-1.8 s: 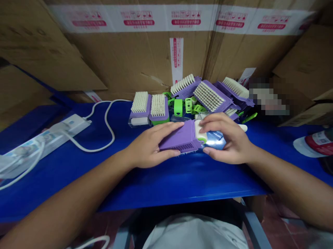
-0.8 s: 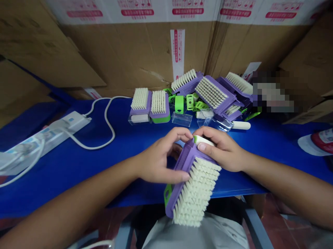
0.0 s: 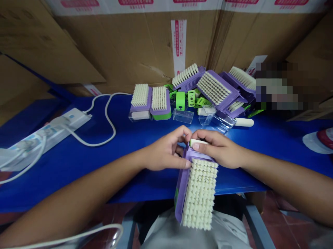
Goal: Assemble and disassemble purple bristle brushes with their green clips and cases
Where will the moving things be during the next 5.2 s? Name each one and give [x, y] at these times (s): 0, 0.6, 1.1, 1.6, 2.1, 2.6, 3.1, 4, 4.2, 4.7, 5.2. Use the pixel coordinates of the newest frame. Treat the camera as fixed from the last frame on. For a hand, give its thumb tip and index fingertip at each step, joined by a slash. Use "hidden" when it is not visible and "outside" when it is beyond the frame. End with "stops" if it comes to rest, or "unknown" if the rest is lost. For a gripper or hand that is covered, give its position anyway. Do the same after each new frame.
purple bristle brush: [195, 188] [193, 166] [193, 149] [185, 139] [183, 140] [182, 133] [188, 149] [204, 158] [204, 158] [202, 158] [207, 165]
white roller with green cap: [199, 145] [205, 130] [212, 125] [212, 141] [208, 144] [209, 134] [214, 145] [225, 131] [225, 131] [226, 131] [233, 142]
left hand: [193, 166]/[187, 145] [194, 163]/[193, 128] [198, 170]/[195, 131] [183, 143]/[193, 119] [178, 137]/[188, 119] [177, 141]/[187, 114] [181, 161]/[195, 128] [205, 179]/[206, 156] [206, 177]/[205, 156] [207, 176]/[207, 152] [203, 189]/[213, 162]
right hand: [190, 147]/[192, 150] [198, 131]/[198, 133] [211, 131]/[200, 124] [198, 166]/[202, 114] [199, 164]/[196, 123] [201, 158]/[203, 111] [212, 161]/[199, 137] [215, 134]/[212, 128] [214, 133]/[212, 127] [217, 137]/[212, 126] [224, 156]/[219, 141]

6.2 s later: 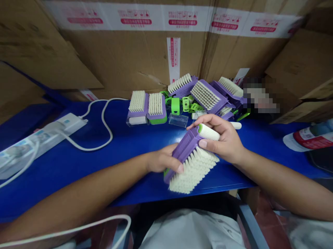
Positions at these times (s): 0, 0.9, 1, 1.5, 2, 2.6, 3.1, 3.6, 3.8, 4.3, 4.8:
purple bristle brush: [189, 161] [169, 168] [169, 168] [167, 168] [178, 156] [198, 171] [198, 167] [199, 161] [194, 158] [186, 153] [187, 152]
white roller with green cap: [209, 132] [200, 154] [201, 155] [199, 155] [202, 134] [226, 160] [224, 153] [222, 144] [216, 141] [206, 133] [206, 131]
left hand: [184, 175]/[198, 157] [154, 175]/[175, 167] [154, 175]/[174, 166] [155, 173]/[173, 167] [172, 171]/[184, 159] [191, 187]/[204, 163] [192, 184]/[205, 159] [193, 183]/[198, 162] [189, 180]/[196, 159] [185, 174]/[187, 157] [186, 173]/[189, 155]
right hand: [196, 148]/[197, 126] [200, 171]/[187, 143] [200, 172]/[187, 144] [199, 172]/[187, 144] [209, 170]/[189, 123] [212, 180]/[211, 168] [210, 171]/[211, 160] [212, 158]/[209, 144] [214, 153]/[200, 134] [200, 145]/[194, 124] [204, 142]/[197, 123]

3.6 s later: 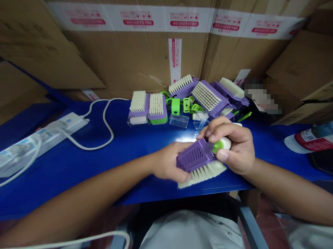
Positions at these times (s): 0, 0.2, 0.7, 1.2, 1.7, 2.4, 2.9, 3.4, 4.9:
purple bristle brush: [199, 161] [194, 158] [186, 153] [187, 153] [189, 153] [187, 155] [186, 162] [186, 160] [185, 156]
white roller with green cap: [222, 145] [216, 141] [206, 134] [205, 131] [213, 127] [215, 113] [214, 113] [205, 110] [189, 121]
small green clip: hidden hidden hidden hidden hidden hidden [196, 153] [197, 151] [196, 146]
left hand: [193, 184]/[198, 163] [189, 181]/[196, 160] [185, 174]/[187, 158] [186, 174]/[188, 155] [188, 172]/[188, 159] [182, 181]/[194, 161] [174, 187]/[194, 158] [175, 185]/[191, 161] [176, 179]/[190, 156]
right hand: [211, 159]/[208, 145] [214, 154]/[200, 134] [200, 145]/[194, 125] [204, 142]/[197, 124] [219, 132]/[202, 119] [213, 116]/[213, 105] [219, 109]/[212, 108] [206, 118]/[206, 107] [195, 129]/[191, 127]

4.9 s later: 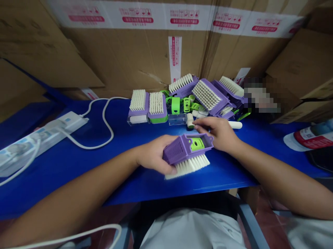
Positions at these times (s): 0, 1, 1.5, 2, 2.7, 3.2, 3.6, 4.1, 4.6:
purple bristle brush: [186, 154] [171, 126] [177, 135] [178, 125] [173, 128] [169, 124] [168, 123] [166, 120] [164, 119]
small green clip: [197, 144] hidden hidden hidden [200, 137] [200, 135] [201, 131] [202, 126] [203, 125]
left hand: [177, 177]/[191, 154] [180, 137]/[173, 109] [182, 146]/[183, 119] [174, 144]/[165, 103] [172, 146]/[162, 106] [166, 145]/[153, 102] [163, 146]/[150, 100] [160, 145]/[148, 97] [157, 145]/[144, 96]
right hand: [196, 127]/[192, 125] [196, 132]/[197, 121] [187, 139]/[193, 128] [196, 126]/[193, 122] [193, 126]/[186, 127] [194, 123]/[188, 126] [196, 121]/[190, 124] [200, 116]/[193, 121] [201, 114]/[195, 119]

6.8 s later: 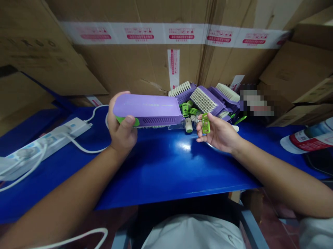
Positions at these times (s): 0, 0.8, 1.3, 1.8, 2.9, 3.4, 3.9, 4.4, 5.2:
purple bristle brush: hidden [144, 108] [141, 106] [139, 106] [135, 104] [134, 103] stops

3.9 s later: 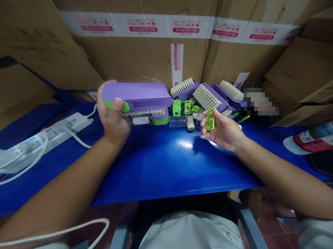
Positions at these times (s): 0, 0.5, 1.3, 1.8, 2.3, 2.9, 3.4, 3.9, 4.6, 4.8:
small green clip: [210, 120] [210, 120] [210, 121] [210, 121] [210, 121] [211, 121] [211, 122] [202, 123] [191, 127] [186, 124]
left hand: [114, 102]/[115, 84] [114, 102]/[116, 85] [114, 103]/[116, 88] [114, 102]/[115, 86] [114, 101]/[113, 86] [111, 99]/[113, 89] [112, 99]/[115, 88] [114, 99]/[116, 85] [122, 103]/[121, 87] [123, 102]/[122, 87]
right hand: [212, 108]/[204, 114] [211, 109]/[204, 115] [212, 110]/[204, 116] [212, 110]/[203, 116] [213, 110]/[204, 116] [213, 109]/[204, 115] [208, 122]/[209, 117] [201, 127]/[197, 122] [199, 129]/[193, 128] [194, 140]/[185, 127]

